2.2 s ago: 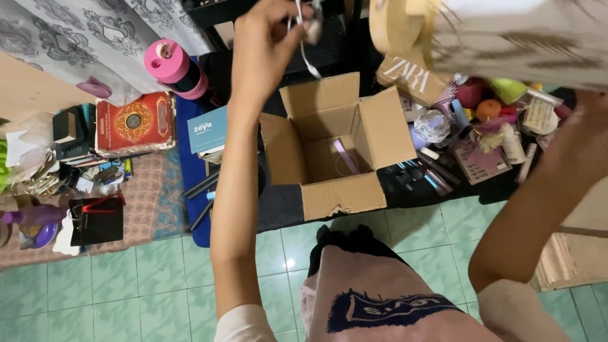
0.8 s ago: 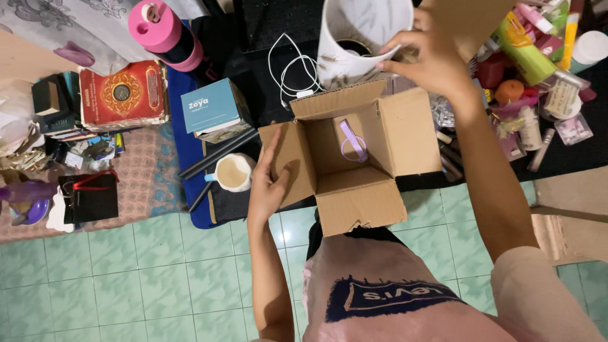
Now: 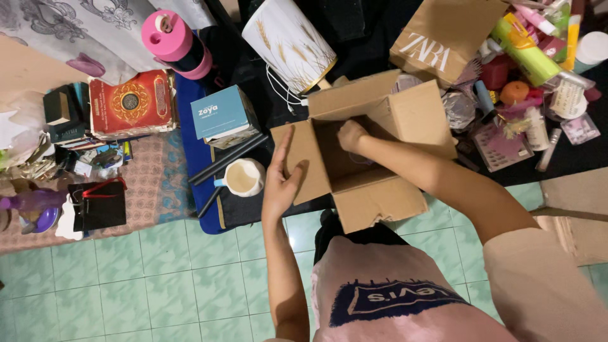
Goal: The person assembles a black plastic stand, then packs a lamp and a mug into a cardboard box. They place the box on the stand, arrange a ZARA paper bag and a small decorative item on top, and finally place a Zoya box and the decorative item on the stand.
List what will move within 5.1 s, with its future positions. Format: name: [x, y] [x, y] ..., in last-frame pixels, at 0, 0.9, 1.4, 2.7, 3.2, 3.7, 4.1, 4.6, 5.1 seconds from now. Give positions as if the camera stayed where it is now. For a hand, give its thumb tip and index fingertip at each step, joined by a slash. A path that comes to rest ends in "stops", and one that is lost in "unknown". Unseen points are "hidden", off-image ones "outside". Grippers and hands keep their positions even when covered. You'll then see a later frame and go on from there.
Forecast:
brown cardboard box: [359, 150] [359, 159] [363, 144] [344, 149] [342, 133] [342, 132] [345, 139] [344, 137] [338, 140]
lilac strap with ring: [360, 155] [395, 112] [389, 77] hidden hidden hidden hidden hidden hidden
left hand: [304, 164]/[291, 128] [321, 170]/[293, 118] [359, 154]/[329, 111] [304, 197]/[330, 170] [321, 165]/[304, 142] [325, 160]/[273, 97] [323, 160]/[318, 128] [321, 153]/[318, 124] [313, 149]/[297, 121]
right hand: [344, 141]/[349, 140] [417, 94]/[406, 85] [394, 75]/[396, 67] [396, 160]/[367, 150] [379, 150]/[378, 136] [371, 146]/[387, 71] [371, 148]/[369, 117] [371, 186]/[364, 115] [355, 179]/[322, 116]

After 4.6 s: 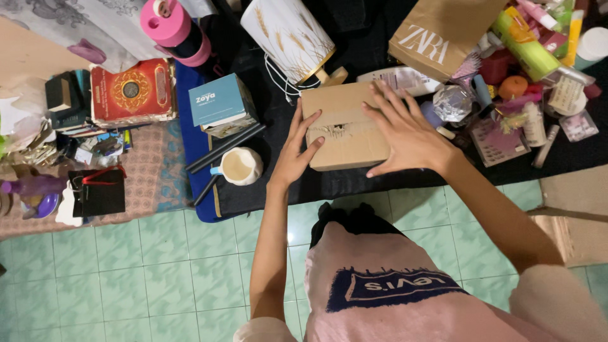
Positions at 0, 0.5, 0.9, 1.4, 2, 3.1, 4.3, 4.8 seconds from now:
brown cardboard box: [346, 126] [339, 129] [339, 130] [358, 146] [416, 199] [591, 234] outside outside
left hand: [323, 143]/[320, 113] [314, 139]/[299, 111] [300, 159]/[309, 155] [295, 165]/[309, 156] [360, 191]/[372, 188] [495, 187]/[510, 195] [515, 131]/[505, 127] [484, 60]/[453, 40]
right hand: [371, 177]/[367, 105] [356, 170]/[324, 106] [357, 169]/[329, 109] [403, 166]/[404, 100] [480, 264]/[512, 187] outside outside outside

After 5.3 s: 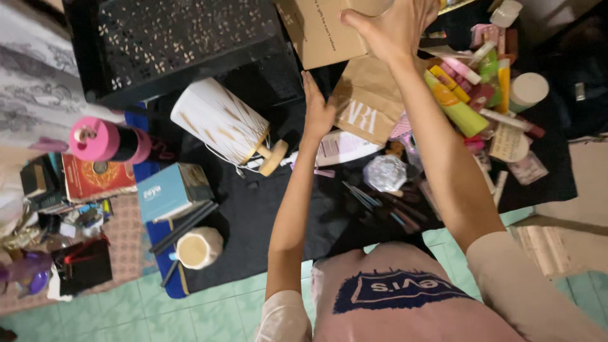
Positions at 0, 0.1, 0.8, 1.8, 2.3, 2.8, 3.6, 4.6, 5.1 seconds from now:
brown cardboard box: [333, 27] [330, 24] [316, 10] outside [311, 0] [322, 3] [319, 6] outside outside
small purple crystal lamp: [385, 173] [385, 173] [385, 173] [385, 173] [385, 173] [385, 173] [385, 173] [373, 173] [381, 149]
left hand: [335, 94]/[307, 68] [335, 92]/[306, 64] [328, 59]/[299, 46] [312, 52]/[305, 17] [330, 47]/[322, 2] [329, 41]/outside [335, 46]/outside [374, 191]/[368, 158] [360, 179]/[362, 155]
right hand: [344, 18]/outside [341, 18]/outside [308, 25]/outside [338, 19]/outside [343, 17]/outside [348, 3]/outside [350, 6]/outside [374, 192]/[361, 153] [391, 165]/[401, 120]

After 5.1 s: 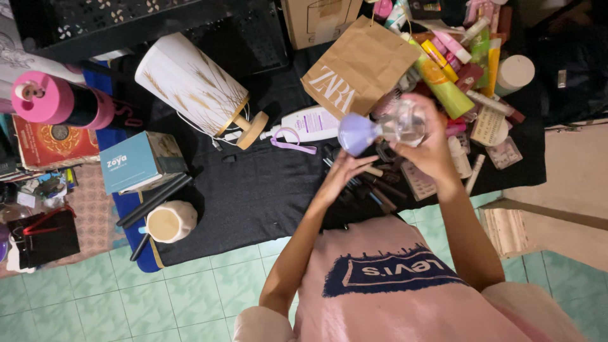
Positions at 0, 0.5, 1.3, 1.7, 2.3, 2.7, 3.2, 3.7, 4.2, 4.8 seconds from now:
brown cardboard box: [320, 21] [320, 21] [320, 21] [320, 21] [320, 21] [320, 21] [320, 21] [320, 21] [320, 21] outside
small purple crystal lamp: [380, 128] [367, 78] outside outside outside outside outside stops
left hand: [355, 159]/[357, 134] [371, 89]/[365, 67] outside [339, 10]/outside [337, 13]/outside [325, 12]/outside [326, 12]/outside [328, 13]/outside [305, 3]/outside outside
right hand: [389, 144]/[403, 98] [379, 113]/[406, 77] outside outside outside outside outside outside outside outside

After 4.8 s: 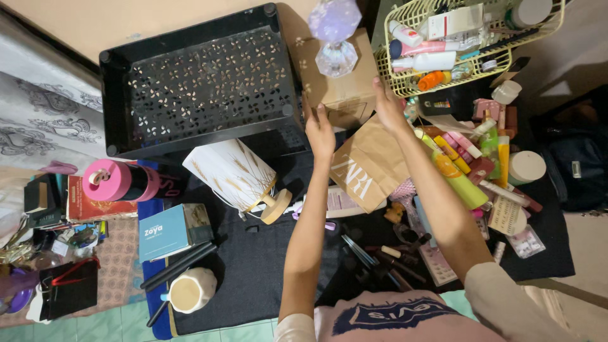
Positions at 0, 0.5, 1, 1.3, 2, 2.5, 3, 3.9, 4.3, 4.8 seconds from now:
brown cardboard box: [337, 82] [335, 81] [342, 93] stops
small purple crystal lamp: [335, 38] [335, 38] [335, 42] [337, 41] [339, 41] [339, 41] [347, 47] hidden hidden hidden
brown ZARA paper bag: [371, 162] [371, 162] [371, 162] [371, 162] [371, 162] [371, 162] [380, 170] [381, 184] [347, 230] [288, 288]
left hand: [320, 106]/[306, 94] [319, 108]/[304, 95] [318, 109]/[304, 97] [318, 108]/[304, 95] [318, 109]/[306, 97] [319, 108]/[310, 100] [342, 185]/[322, 166] [348, 212]/[347, 206] [313, 226]/[326, 209] [271, 275]/[268, 260]
right hand: [378, 81]/[378, 76] [356, 75]/[375, 45] [330, 58]/[340, 46] [334, 52]/[341, 39] [334, 53]/[340, 39] [337, 70]/[352, 37] [398, 136]/[407, 114] [420, 178]/[426, 176] [384, 259]/[393, 257] [334, 285]/[338, 277]

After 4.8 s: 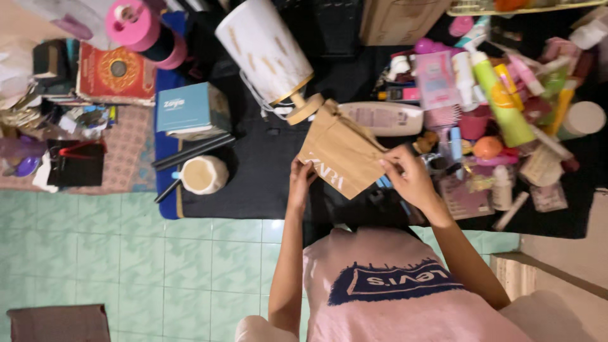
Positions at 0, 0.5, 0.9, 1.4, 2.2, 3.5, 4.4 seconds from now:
brown ZARA paper bag: [342, 151] [302, 163] [287, 158] [246, 147] stops
white mug with blue handle: [203, 175] [203, 175] [203, 175] [199, 162] [225, 161] [271, 142] [270, 141]
bunch of black plastic rods: [192, 153] [192, 153] [192, 153] [192, 153] [192, 153] [192, 153] [206, 148]
left hand: [308, 163]/[304, 153] [288, 168]/[275, 146] [251, 163]/[246, 149] [180, 171]/[166, 166] [207, 170]/[205, 163] [233, 145]/[233, 134] [200, 152]/[196, 136]
right hand: [383, 161]/[388, 155] [352, 178]/[356, 172] [343, 176]/[351, 172] [243, 170]/[242, 161] [216, 167]/[227, 144] [264, 159]/[286, 149] [246, 172]/[254, 158]

